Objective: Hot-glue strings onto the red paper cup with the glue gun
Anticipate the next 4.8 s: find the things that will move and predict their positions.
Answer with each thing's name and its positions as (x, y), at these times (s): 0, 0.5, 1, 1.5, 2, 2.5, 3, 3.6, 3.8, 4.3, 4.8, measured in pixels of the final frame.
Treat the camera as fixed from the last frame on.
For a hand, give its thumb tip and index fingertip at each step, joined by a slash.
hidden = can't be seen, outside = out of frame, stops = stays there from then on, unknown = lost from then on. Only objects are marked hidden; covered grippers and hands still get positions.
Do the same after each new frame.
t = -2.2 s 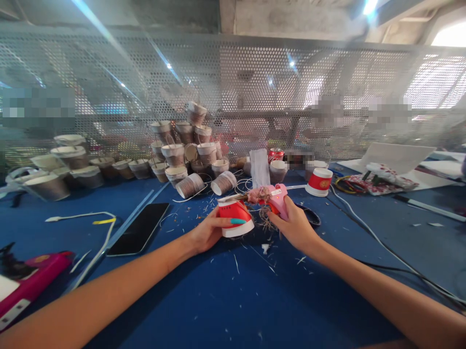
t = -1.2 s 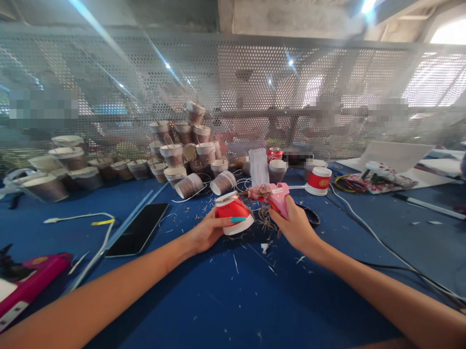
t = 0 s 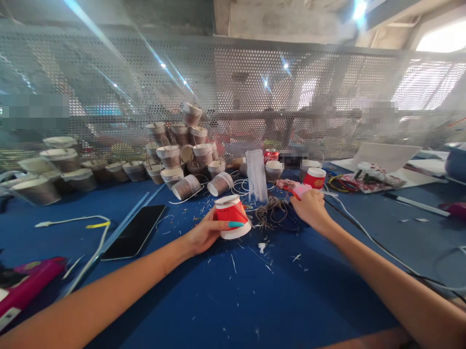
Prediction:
red paper cup: (232, 216) (231, 217) (237, 221) (237, 222) (239, 222) (241, 226) (240, 226) (240, 227) (241, 228) (242, 228) (240, 231)
pink hot glue gun: (297, 190) (302, 199) stops
brown twine string: (267, 213) (267, 213) (259, 222) (258, 216) (261, 210) stops
left hand: (234, 224)/(241, 205) (235, 224)/(236, 204) (239, 229)/(237, 207) (236, 225)/(241, 208) (234, 223)/(245, 211) (234, 224)/(250, 218) (231, 220)/(247, 219) (235, 232)/(251, 219) (236, 234)/(251, 220) (233, 231)/(250, 221) (237, 240)/(249, 225)
right hand: (292, 196)/(299, 191) (274, 196)/(279, 191) (252, 218)/(257, 228) (259, 218)/(271, 229) (262, 205)/(271, 217) (261, 203)/(269, 215) (261, 203)/(268, 217) (258, 204)/(265, 219) (258, 204)/(264, 218) (259, 204)/(265, 218) (257, 207)/(264, 219)

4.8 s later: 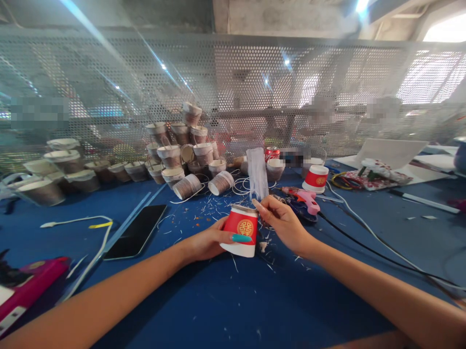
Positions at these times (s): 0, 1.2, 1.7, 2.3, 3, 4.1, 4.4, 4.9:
red paper cup: (240, 231) (231, 210) stops
pink hot glue gun: (305, 198) (300, 194) (283, 181) (275, 192) (276, 193) (279, 190) stops
left hand: (237, 240)/(250, 224) (233, 218)/(235, 203) stops
right hand: (257, 206)/(264, 218) (297, 196)/(304, 201) (274, 196)/(287, 194) (270, 205)/(285, 211) (272, 204)/(284, 210) stops

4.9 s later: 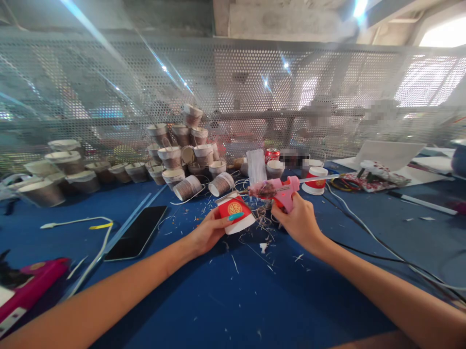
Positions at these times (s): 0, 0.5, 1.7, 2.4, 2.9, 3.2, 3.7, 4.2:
red paper cup: (235, 212) (236, 213) (235, 213) (236, 213) (236, 214) (236, 215) (239, 218) (241, 222)
pink hot glue gun: (279, 191) (279, 191) (279, 190) (278, 191) (300, 189) (308, 200) stops
left hand: (234, 220)/(239, 205) (235, 221)/(240, 205) (234, 220)/(238, 204) (234, 221)/(240, 206) (233, 223)/(237, 206) (233, 223)/(239, 208) (240, 224)/(242, 208) (242, 229)/(245, 213)
right hand: (274, 203)/(286, 208) (271, 204)/(285, 209) (276, 205)/(285, 207) (277, 205)/(284, 205) (297, 197)/(307, 189) (284, 187)/(288, 185) (257, 212)/(260, 221) (266, 200)/(272, 215)

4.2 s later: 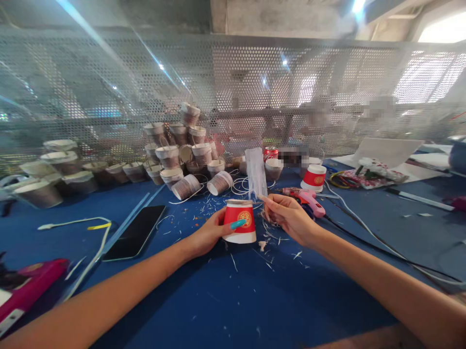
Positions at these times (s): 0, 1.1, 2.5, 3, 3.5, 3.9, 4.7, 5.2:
red paper cup: (240, 221) (245, 228) (241, 224) (238, 226) (230, 219) (225, 206) (229, 209) (231, 211)
pink hot glue gun: (306, 199) (306, 199) (306, 199) (306, 199) (306, 199) (304, 195) (304, 182) (279, 185)
left hand: (240, 227)/(244, 211) (240, 239)/(251, 218) (231, 229)/(253, 214) (234, 234)/(251, 220) (229, 228)/(245, 209) (229, 219)/(230, 195) (225, 216)/(235, 203) (228, 218)/(239, 205)
right hand: (264, 199)/(270, 214) (258, 202)/(265, 214) (258, 197)/(264, 211) (256, 200)/(261, 214) (258, 202)/(267, 215) (291, 191)/(297, 188) (298, 189)/(312, 189) (269, 198)/(281, 198)

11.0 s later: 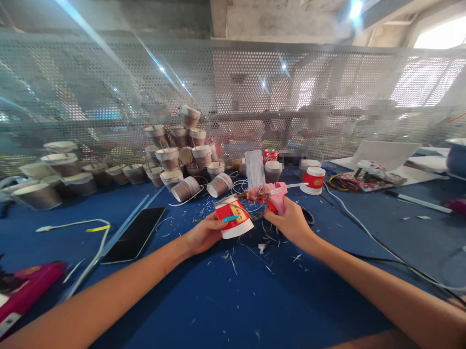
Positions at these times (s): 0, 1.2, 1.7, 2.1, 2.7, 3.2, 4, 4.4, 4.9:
pink hot glue gun: (271, 195) (272, 195) (274, 193) (285, 197) (307, 204) stops
brown twine string: (265, 215) (265, 215) (265, 215) (265, 215) (265, 215) (245, 215) (268, 217) (242, 215) (267, 217)
left hand: (229, 223)/(240, 210) (233, 223)/(242, 211) (231, 222)/(240, 210) (230, 223)/(240, 210) (226, 223)/(241, 212) (227, 222)/(244, 214) (227, 224)/(243, 212) (229, 233)/(242, 213) (227, 235)/(241, 215)

